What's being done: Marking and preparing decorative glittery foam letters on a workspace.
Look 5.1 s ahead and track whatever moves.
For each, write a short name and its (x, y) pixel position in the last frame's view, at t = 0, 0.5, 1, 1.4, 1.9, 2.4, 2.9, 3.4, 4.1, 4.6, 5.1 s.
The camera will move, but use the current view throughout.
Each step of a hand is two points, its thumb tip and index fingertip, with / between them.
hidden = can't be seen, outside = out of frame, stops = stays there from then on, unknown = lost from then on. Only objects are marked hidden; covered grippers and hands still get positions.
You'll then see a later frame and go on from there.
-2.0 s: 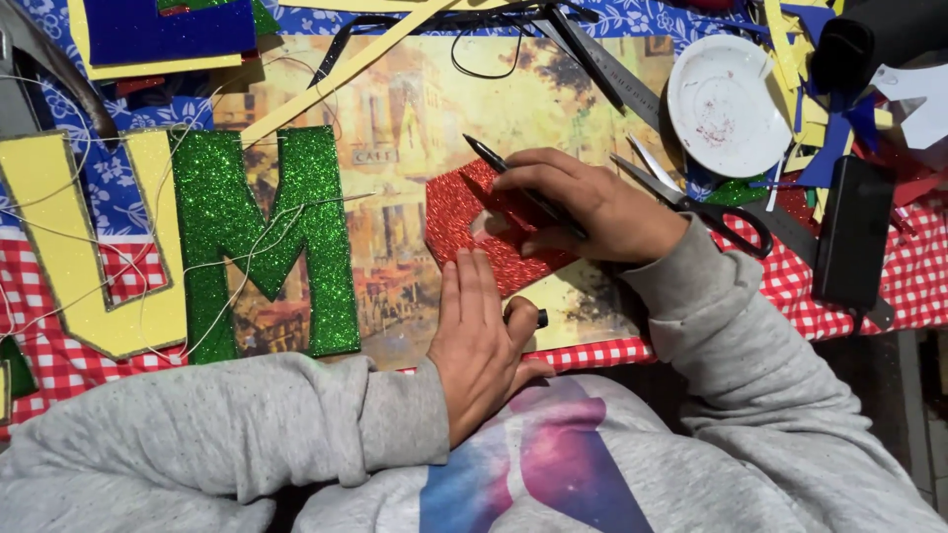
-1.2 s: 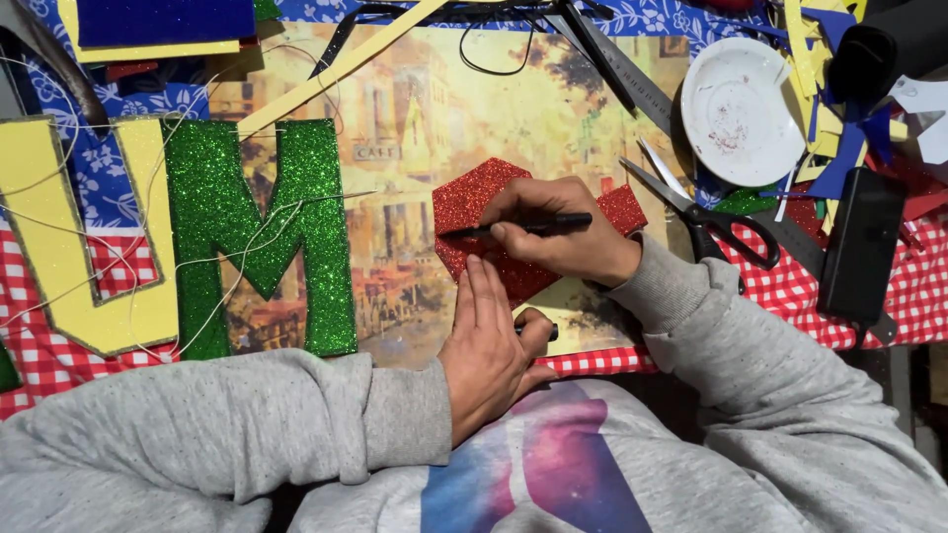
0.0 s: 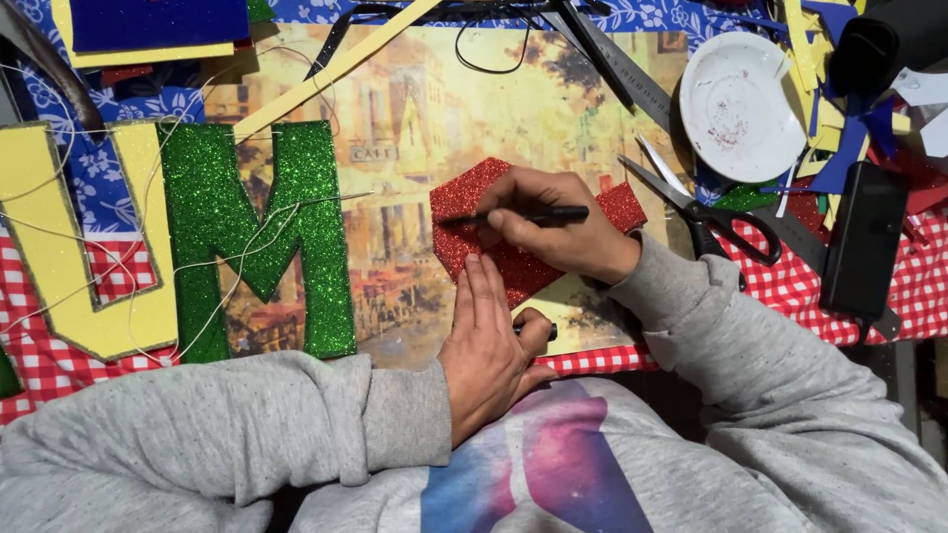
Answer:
red glitter foam letter P: (514, 237) (515, 237) (514, 236) (516, 236) (514, 238) (516, 239) (517, 207) (543, 245) (521, 221) stops
black marker pen: (514, 218) (509, 200) (507, 199) (515, 212) (512, 220) (517, 222) (546, 169) (540, 200) (505, 257) (508, 250) (508, 249)
left hand: (557, 372)/(510, 324) (558, 373)/(509, 325) (555, 373)/(510, 322) (557, 373)/(510, 322) (557, 373)/(509, 323) (556, 372)/(509, 322) (569, 382)/(532, 324) (562, 387)/(533, 323) (556, 384)/(517, 317) stops
right hand: (497, 219)/(486, 209) (495, 204)/(486, 191) (494, 203)/(483, 191) (496, 218)/(487, 213) (497, 233)/(487, 224) (505, 225)/(492, 214) (521, 217)/(527, 164) (528, 200)/(527, 189) (501, 261)/(493, 246) stops

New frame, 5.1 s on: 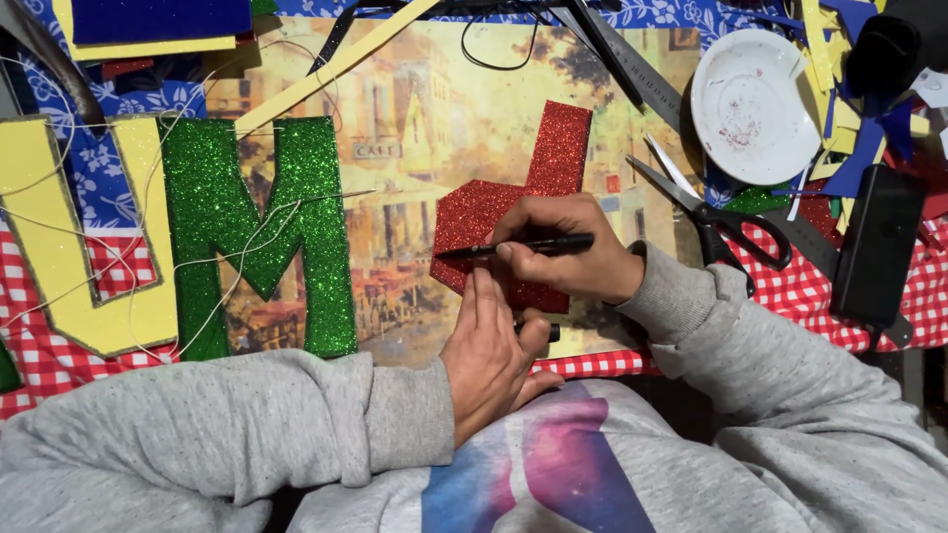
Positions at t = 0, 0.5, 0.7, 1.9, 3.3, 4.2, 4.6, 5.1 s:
red glitter foam letter P: (526, 219) (524, 219) (524, 219) (523, 222) (522, 220) (531, 227) (550, 213) (523, 195)
black marker pen: (514, 249) (517, 238) (517, 234) (514, 216) (517, 235) (542, 180) (548, 173) (547, 246)
left hand: (559, 383)/(515, 320) (561, 386)/(521, 320) (561, 384)/(517, 321) (562, 382)/(514, 329) (560, 385)/(515, 323) (579, 391)/(528, 325) (563, 376)/(531, 322) (562, 369)/(525, 318)
right hand: (508, 261)/(502, 248) (508, 253)/(500, 239) (510, 248)/(502, 237) (507, 226)/(503, 216) (507, 246)/(503, 237) (522, 223)/(525, 177) (542, 224)/(535, 181) (537, 247)/(534, 238)

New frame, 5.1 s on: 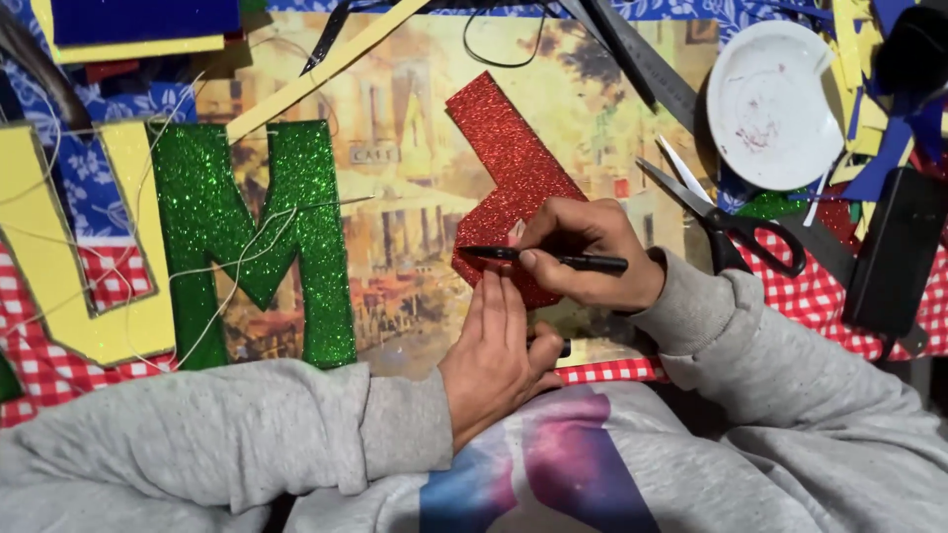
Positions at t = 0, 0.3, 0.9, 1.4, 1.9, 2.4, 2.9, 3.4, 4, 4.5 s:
black marker pen: (542, 258) (531, 253) (530, 261) (532, 255) (536, 246) (538, 239) (550, 234) (574, 229) (568, 248) (571, 245)
black marker cap: (563, 348) (565, 346) (566, 350) (566, 349) (567, 349) (566, 350) (564, 349) (548, 334) stops
left hand: (564, 377)/(525, 327) (564, 380)/(528, 330) (566, 383)/(529, 330) (566, 384)/(527, 333) (568, 382)/(527, 331) (568, 380)/(527, 330) (567, 381)/(527, 329) (563, 379)/(512, 319) stops
right hand: (532, 259)/(529, 249) (523, 266)/(517, 252) (522, 259)/(519, 251) (521, 254)/(516, 243) (524, 251)/(521, 241) (521, 255)/(520, 248) (534, 240)/(531, 232) (577, 213)/(570, 220) (543, 259)/(566, 246) (545, 258)/(568, 244)

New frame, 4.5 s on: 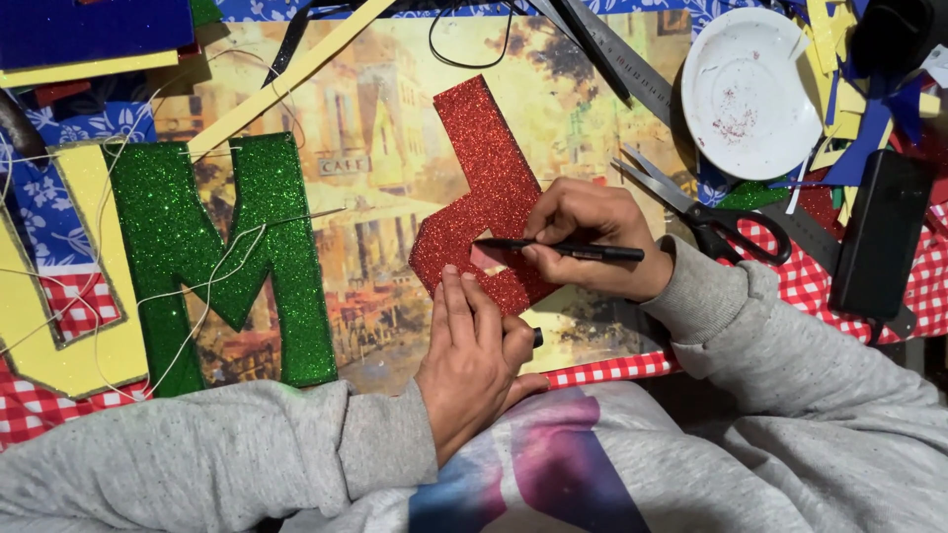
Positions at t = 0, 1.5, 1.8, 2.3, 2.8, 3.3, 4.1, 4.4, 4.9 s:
red glitter foam letter P: (498, 203) (497, 203) (492, 204) (498, 202) (510, 233) (508, 278) (485, 203) (495, 217) (502, 224)
black marker pen: (558, 249) (557, 247) (603, 197) (578, 204) (579, 223) (585, 229) (570, 263) (566, 264) (558, 282)
black marker cap: (536, 338) (536, 337) (532, 337) (541, 345) (470, 227) (451, 215) (454, 213) (454, 207) (458, 215)
left hand: (548, 383)/(495, 320) (548, 383)/(495, 318) (549, 383)/(496, 322) (552, 385)/(507, 334) (451, 271)/(452, 237) (425, 237)/(435, 214) (460, 294)/(440, 203) (462, 299)/(434, 201) (456, 310)/(448, 180)
right hand: (532, 262)/(556, 247) (530, 264)/(555, 250) (575, 200)/(590, 193) (564, 207)/(548, 189) (568, 212)/(540, 218) (555, 228)/(548, 220) (530, 268)/(532, 252) (532, 273)/(532, 260) (526, 281)/(536, 269)

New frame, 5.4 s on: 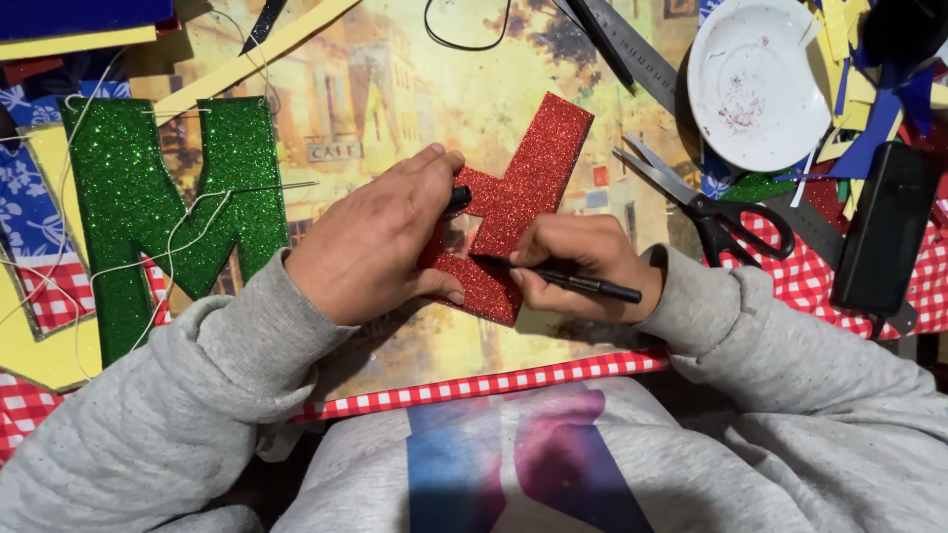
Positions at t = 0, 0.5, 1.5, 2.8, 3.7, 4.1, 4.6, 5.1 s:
red glitter foam letter P: (505, 207) (504, 208) (504, 209) (504, 209) (503, 209) (504, 208) (502, 208) (466, 182)
black marker pen: (555, 277) (554, 276) (552, 285) (565, 259) (566, 254) (568, 253) (577, 264) (646, 202)
black marker cap: (459, 197) (457, 197) (457, 199) (457, 199) (456, 199) (457, 198) (455, 195) (489, 268)
left hand: (453, 296)/(451, 162) (454, 294)/(452, 160) (452, 293)/(451, 160) (458, 296)/(450, 157) (456, 298)/(451, 160) (454, 295)/(451, 160) (451, 297)/(448, 161) (498, 340)/(486, 306)
right hand: (525, 272)/(537, 260) (519, 270)/(531, 261) (518, 287)/(530, 273) (531, 255)/(541, 245) (528, 251)/(542, 245) (527, 256)/(543, 250) (539, 269)/(550, 264) (605, 180)/(615, 179)

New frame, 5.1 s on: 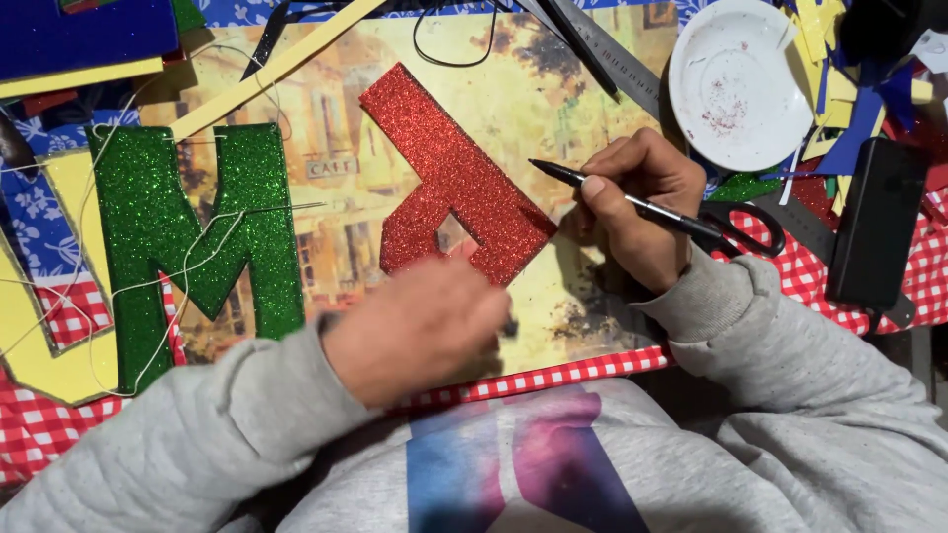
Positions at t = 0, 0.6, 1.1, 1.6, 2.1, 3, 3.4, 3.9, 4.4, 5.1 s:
red glitter foam letter P: (456, 190) (439, 184) (434, 182) (433, 184) (434, 182) (433, 182) (432, 167) (425, 202) stops
black marker pen: (628, 200) (569, 263) (555, 272) (555, 275) (557, 271) (587, 247) (639, 188) (581, 230) (565, 238) (567, 233)
black marker cap: (483, 271) (523, 347) (523, 349) (523, 349) (523, 348) (523, 338) (429, 181) (445, 222) stops
left hand: (494, 338)/(480, 305) (500, 361)/(485, 328) (500, 358)/(486, 330) (500, 359)/(485, 331) (502, 358)/(488, 331) (503, 353)/(489, 324) (441, 237)/(412, 135) (489, 277)/(423, 206) (486, 276)/(426, 194) (487, 278)/(429, 204)
right hand: (587, 181)/(597, 179) (535, 259)/(547, 249) (525, 267)/(533, 254) (524, 270)/(532, 258) (526, 269)/(535, 258) (542, 249)/(554, 244) (606, 161)/(618, 162) (544, 225)/(553, 226) (530, 236)/(540, 228) (531, 238)/(539, 228)

